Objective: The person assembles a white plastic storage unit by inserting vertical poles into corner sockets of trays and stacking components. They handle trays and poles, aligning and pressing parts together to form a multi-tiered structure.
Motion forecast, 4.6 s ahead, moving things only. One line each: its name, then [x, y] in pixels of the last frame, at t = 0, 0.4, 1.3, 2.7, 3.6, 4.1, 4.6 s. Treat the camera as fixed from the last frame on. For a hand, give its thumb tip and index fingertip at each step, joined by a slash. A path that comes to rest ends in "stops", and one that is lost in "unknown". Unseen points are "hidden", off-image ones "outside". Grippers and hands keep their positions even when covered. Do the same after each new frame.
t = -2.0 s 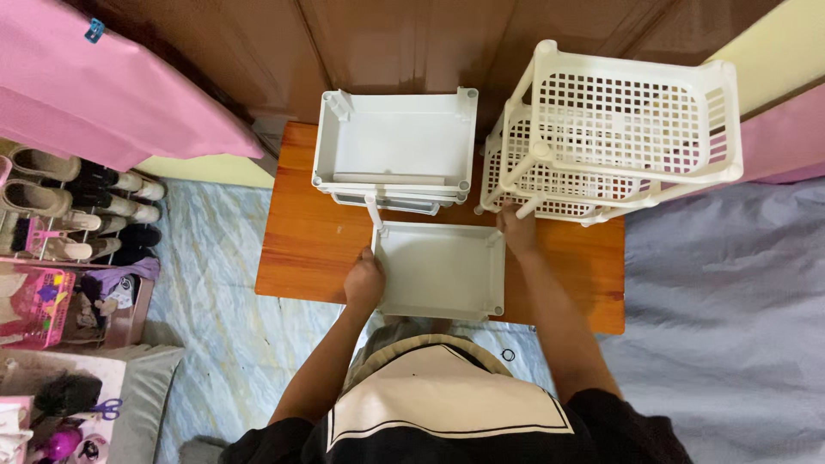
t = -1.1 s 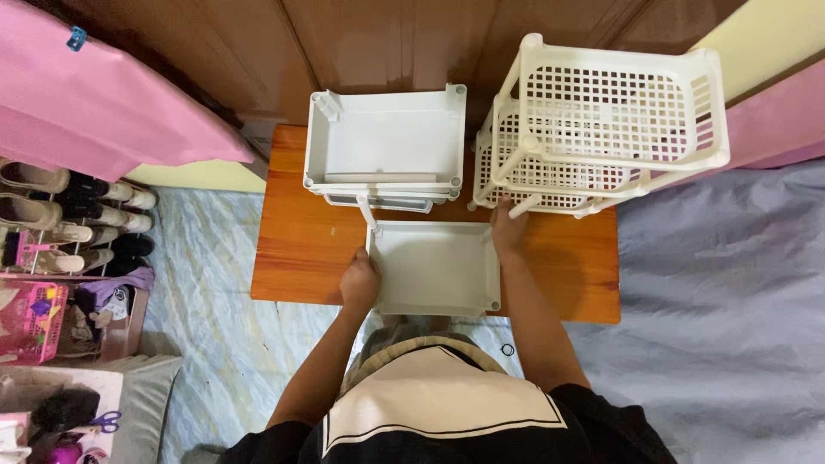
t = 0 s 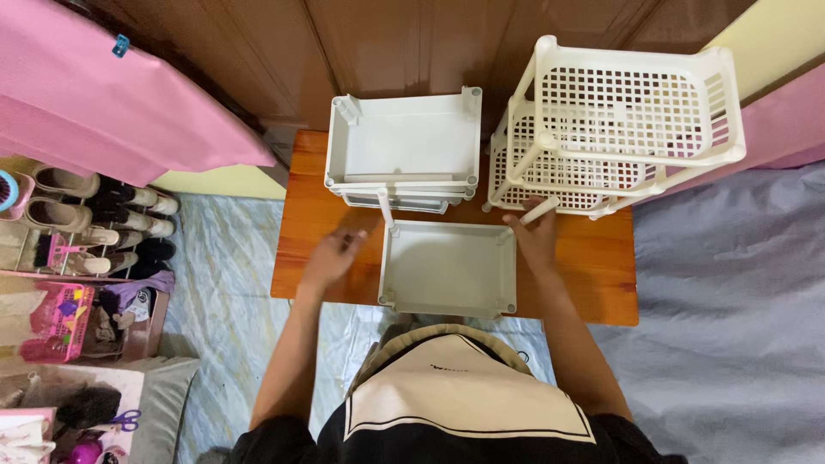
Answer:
white plastic pole: hidden hidden hidden [378, 167] [442, 253] [439, 255] [414, 239]
white plastic pole: hidden hidden hidden [394, 173] [458, 251] [469, 238] [512, 234]
left hand: [362, 233]/[355, 234] [375, 166]/[370, 163] [402, 188]/[403, 185] [383, 195]/[390, 186] [449, 264]/[454, 255] [447, 265]/[452, 258] [421, 253]/[426, 245]
right hand: [506, 216]/[531, 200] [525, 256]/[565, 233] [570, 274]/[588, 262] [540, 232]/[534, 227] [480, 219]/[478, 212] [494, 208]/[494, 201] [537, 213]/[529, 201]

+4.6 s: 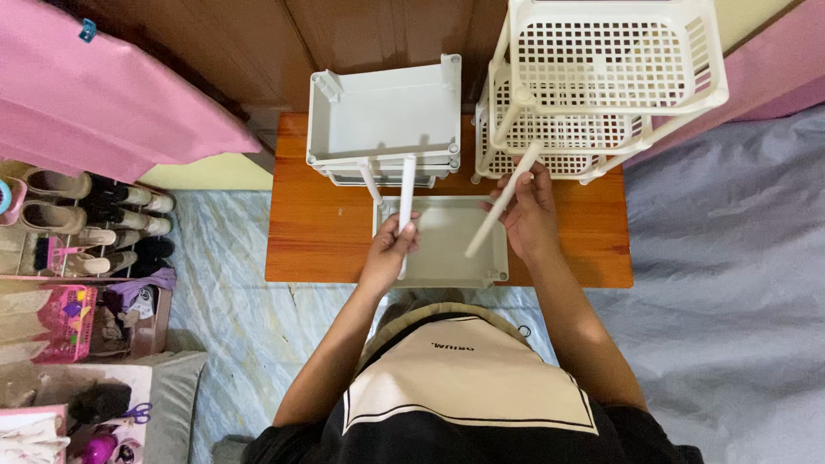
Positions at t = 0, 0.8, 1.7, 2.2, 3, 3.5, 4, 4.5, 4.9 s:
white plastic pole: [406, 213] [348, 263] [373, 241] [374, 242] [375, 243] [377, 244] stops
white plastic pole: [503, 200] [541, 257] [529, 276] [519, 286] [521, 284] [524, 288] [519, 286] stops
left hand: [413, 225]/[419, 218] [366, 249]/[361, 272] [381, 245]/[373, 255] [378, 246]/[374, 253] [377, 247]/[371, 255] [379, 246]/[374, 253] stops
right hand: [528, 176]/[519, 165] [544, 236]/[545, 259] [508, 267]/[512, 285] [491, 278]/[505, 291] [493, 283]/[499, 291] [491, 271]/[496, 282] [487, 290]/[509, 292] [502, 261]/[503, 278] [498, 265]/[498, 279]

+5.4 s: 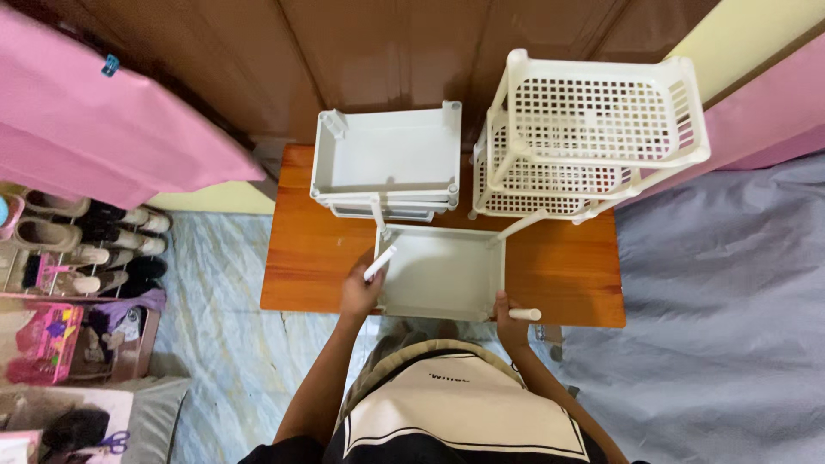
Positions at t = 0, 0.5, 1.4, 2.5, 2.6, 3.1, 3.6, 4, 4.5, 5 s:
white plastic pole: [376, 267] [330, 288] [358, 283] [352, 303] [359, 301] [370, 305] [361, 299] [361, 301] [364, 299] [371, 300]
left hand: [381, 268]/[372, 276] [345, 268]/[346, 286] [373, 271]/[373, 290] [370, 283]/[372, 301] [377, 284]/[376, 301] [384, 285]/[379, 298] [387, 288]/[373, 307] [373, 280]/[373, 298] [383, 285]/[379, 304] [394, 293]/[374, 308]

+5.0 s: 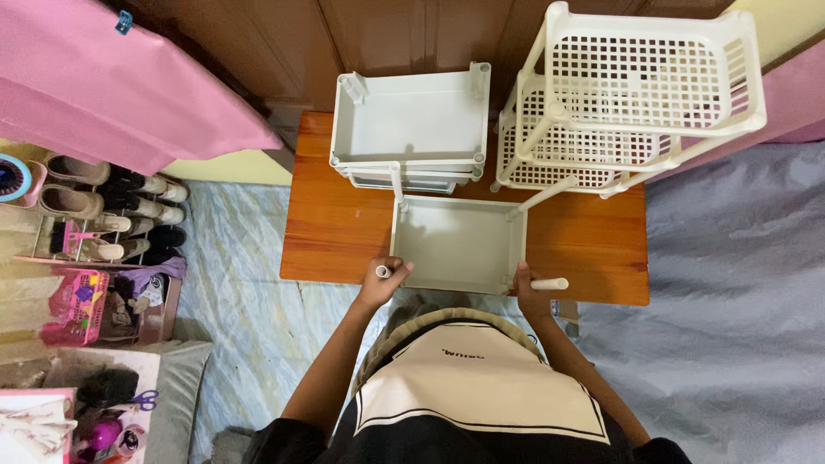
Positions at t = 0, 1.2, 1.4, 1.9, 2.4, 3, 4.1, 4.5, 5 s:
white plastic tray: [411, 117] [411, 117] [411, 117] [411, 117] [414, 118] [401, 79] [445, 151] [461, 175] [496, 114]
left hand: [410, 267]/[390, 282] [336, 247]/[355, 238] [324, 195]/[327, 206] [314, 121]/[315, 136] [348, 140]/[341, 136] [310, 114]/[307, 88] [372, 54]/[376, 42] [404, 63]/[409, 49] [299, 82]/[354, 83]
right hand: [521, 262]/[521, 287] [539, 290]/[548, 261] [611, 291]/[565, 238] [523, 164]/[518, 153] [471, 136]/[481, 138] [478, 124]/[481, 106] [523, 51]/outside [504, 64]/[513, 49] [609, 59]/[620, 16]

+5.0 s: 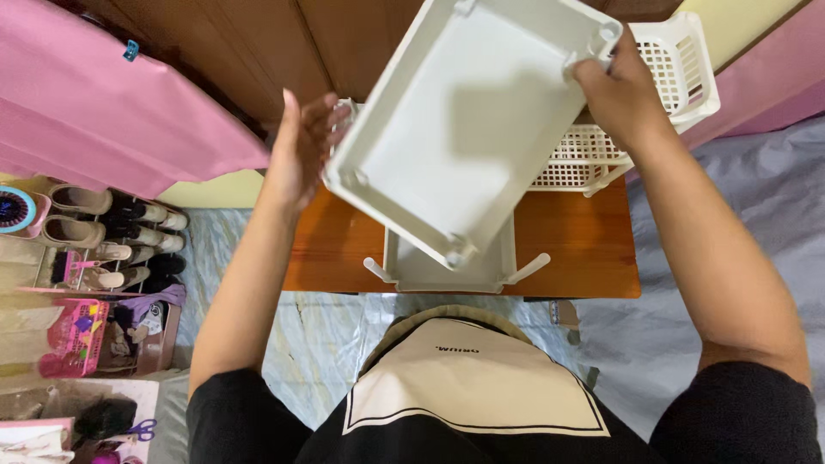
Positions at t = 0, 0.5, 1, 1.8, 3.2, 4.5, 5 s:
white plastic tray: [474, 119] [457, 112] [471, 156] [474, 184] [482, 202] [472, 206] [468, 205]
left hand: [285, 98]/[338, 97] [353, 149]/[343, 111] [353, 140]/[355, 106] [344, 228]/[370, 249] [372, 252]/[372, 256] [367, 258]/[363, 260] [367, 259]/[365, 261]
right hand: [574, 61]/[580, 22] [579, 113]/[597, 86] [584, 132]/[575, 98] [566, 185]/[572, 149] [571, 205]/[577, 163] [561, 214]/[554, 193] [561, 206]/[555, 190]

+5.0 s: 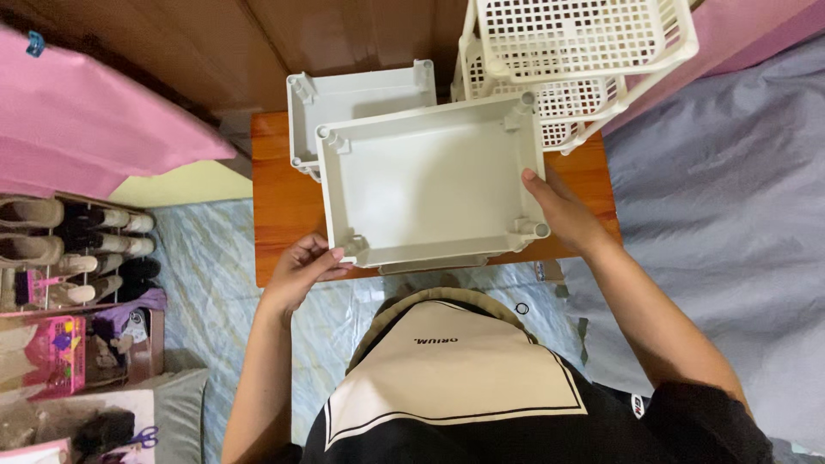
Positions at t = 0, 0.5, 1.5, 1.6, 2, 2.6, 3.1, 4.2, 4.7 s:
white plastic tray: [432, 184] [430, 187] [428, 188] [431, 189] [432, 189] [434, 190] [434, 184] [447, 166] [453, 161]
left hand: [336, 251]/[334, 252] [335, 252]/[332, 254] [339, 246]/[349, 270] [340, 247]/[352, 272] [342, 247]/[358, 270] [342, 251]/[349, 265] [325, 249]/[351, 233] [367, 255]/[378, 249] [372, 256]/[382, 255]
right hand: [528, 175]/[523, 159] [529, 180]/[517, 170] [531, 219]/[503, 216] [526, 223]/[500, 222] [529, 225]/[530, 198] [526, 223]/[526, 198] [514, 186]/[567, 129] [340, 199]/[365, 144] [341, 201]/[345, 137]

